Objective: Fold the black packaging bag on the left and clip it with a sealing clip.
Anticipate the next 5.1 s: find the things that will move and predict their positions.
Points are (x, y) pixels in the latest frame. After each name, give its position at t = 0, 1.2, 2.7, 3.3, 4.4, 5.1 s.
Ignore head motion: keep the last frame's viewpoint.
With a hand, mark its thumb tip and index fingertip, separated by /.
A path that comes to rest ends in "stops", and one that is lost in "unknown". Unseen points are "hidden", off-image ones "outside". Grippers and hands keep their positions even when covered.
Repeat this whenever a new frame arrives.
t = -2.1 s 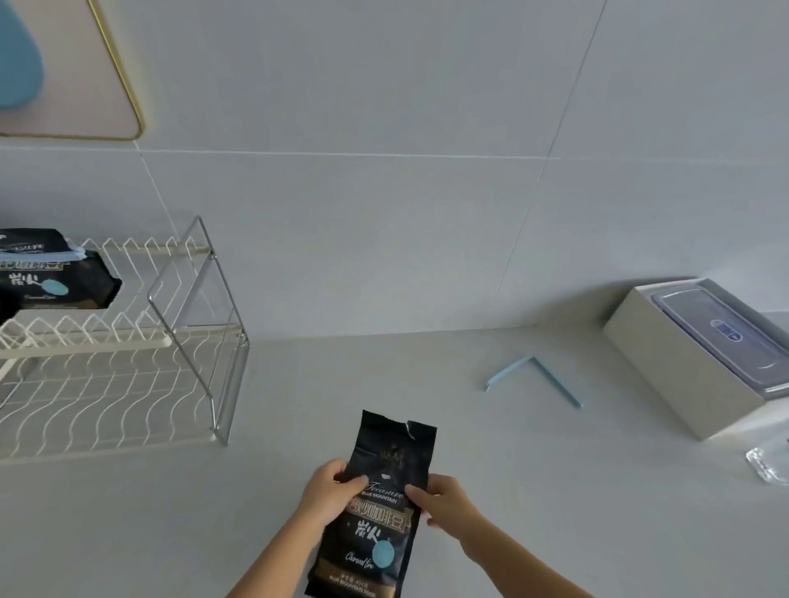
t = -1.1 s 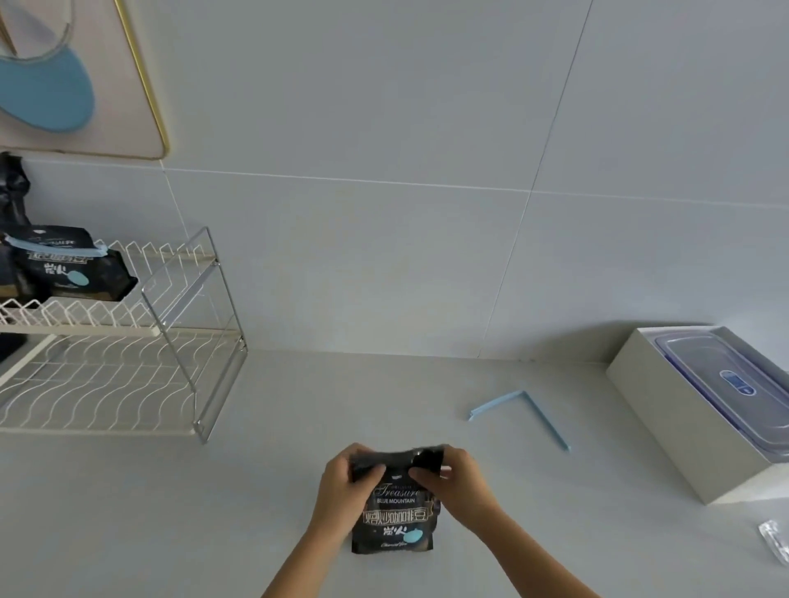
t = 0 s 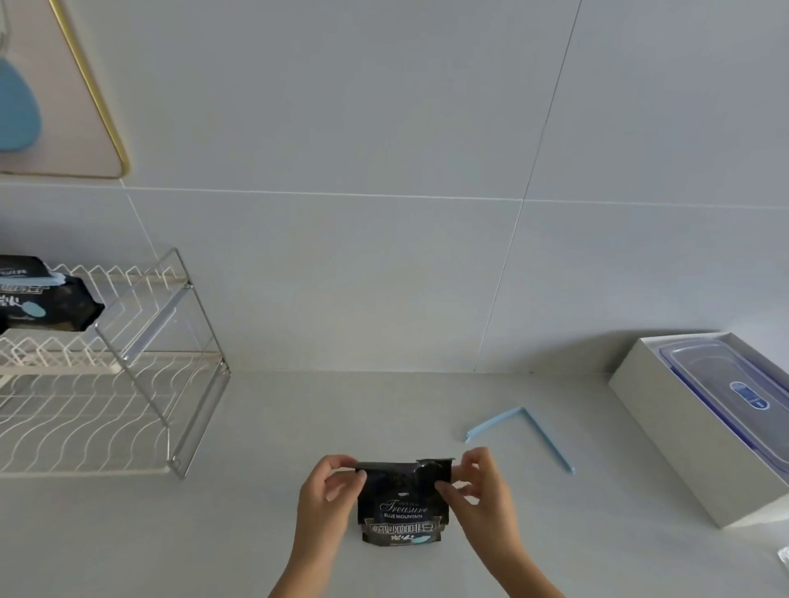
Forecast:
black coffee bag: (402, 503) (413, 503) (422, 528) (433, 546) (429, 556) (420, 560)
light blue sealing clip: (523, 419) (523, 419) (501, 513) (485, 475) (411, 523) (423, 511)
left hand: (363, 476)/(360, 473) (397, 493)/(389, 475) (398, 502)/(395, 504) (406, 515)/(405, 516) (404, 520)/(411, 512) (397, 521)/(403, 521)
right hand: (443, 486)/(460, 477) (447, 479)/(448, 488) (497, 515)/(503, 500) (526, 513)/(520, 507) (427, 513)/(421, 493) (378, 504)/(374, 500)

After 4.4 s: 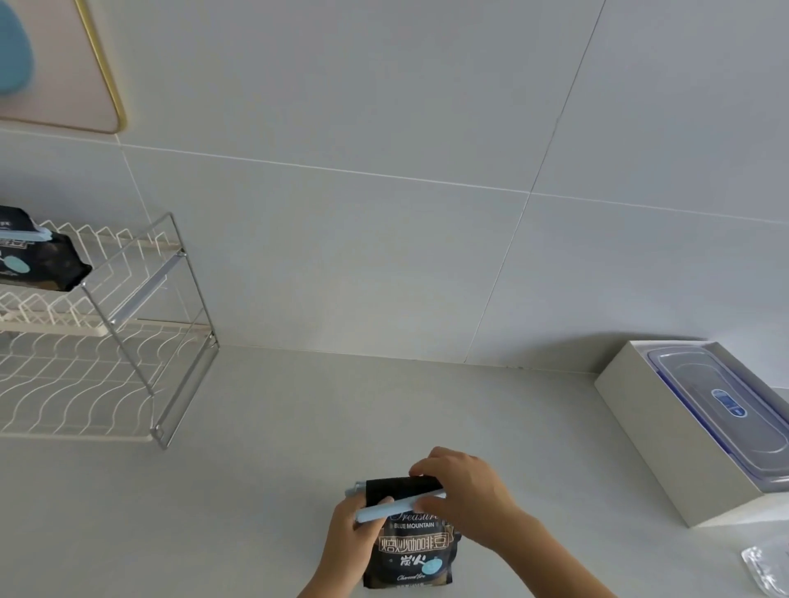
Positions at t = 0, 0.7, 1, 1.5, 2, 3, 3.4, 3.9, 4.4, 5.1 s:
black coffee bag: (411, 538) (402, 540) (399, 543) (399, 542) (403, 552) (410, 546) (407, 551) (428, 546) stops
light blue sealing clip: (394, 504) (405, 493) (405, 493) (407, 494) (421, 511) (419, 515) (418, 516) (419, 507) (413, 513) (408, 517)
left hand: (387, 501)/(395, 493) (381, 502)/(387, 501) (360, 493)/(352, 513) (358, 485)/(348, 518) (375, 488)/(376, 502) (371, 492)/(388, 500) (372, 498)/(390, 504) (459, 487)/(463, 477) (453, 498)/(455, 499) (450, 500)/(449, 503)
right hand: (411, 495)/(406, 476) (364, 484)/(359, 480) (359, 484)/(359, 480) (359, 485)/(359, 480) (378, 495)/(367, 499) (375, 496)/(381, 483) (380, 500)/(387, 504) (474, 489)/(459, 490) (465, 479)/(440, 493) (464, 490)/(449, 504)

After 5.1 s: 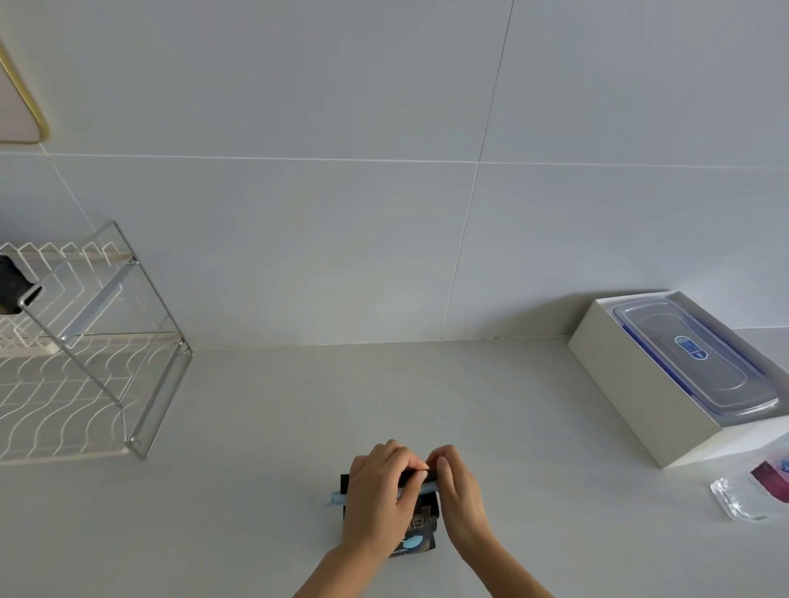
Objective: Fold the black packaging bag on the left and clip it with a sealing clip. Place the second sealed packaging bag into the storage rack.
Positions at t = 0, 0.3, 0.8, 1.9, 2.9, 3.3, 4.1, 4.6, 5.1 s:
black coffee bag: (407, 518) (404, 519) (403, 520) (385, 491) (380, 487) (364, 471) outside outside outside
light blue sealing clip: (385, 493) (384, 493) (390, 491) (380, 468) (384, 466) (363, 447) outside outside outside
left hand: (424, 472)/(423, 475) (433, 473)/(420, 476) (429, 476)/(427, 468) (388, 450)/(388, 445) (365, 429)/(367, 431) (324, 441)/(334, 449) outside outside outside
right hand: (440, 461)/(426, 475) (439, 457)/(416, 479) (439, 458)/(424, 474) (409, 442)/(392, 453) (439, 447)/(409, 459) (401, 459)/(390, 455) outside (40, 218)/(61, 213) (55, 240)/(65, 220)

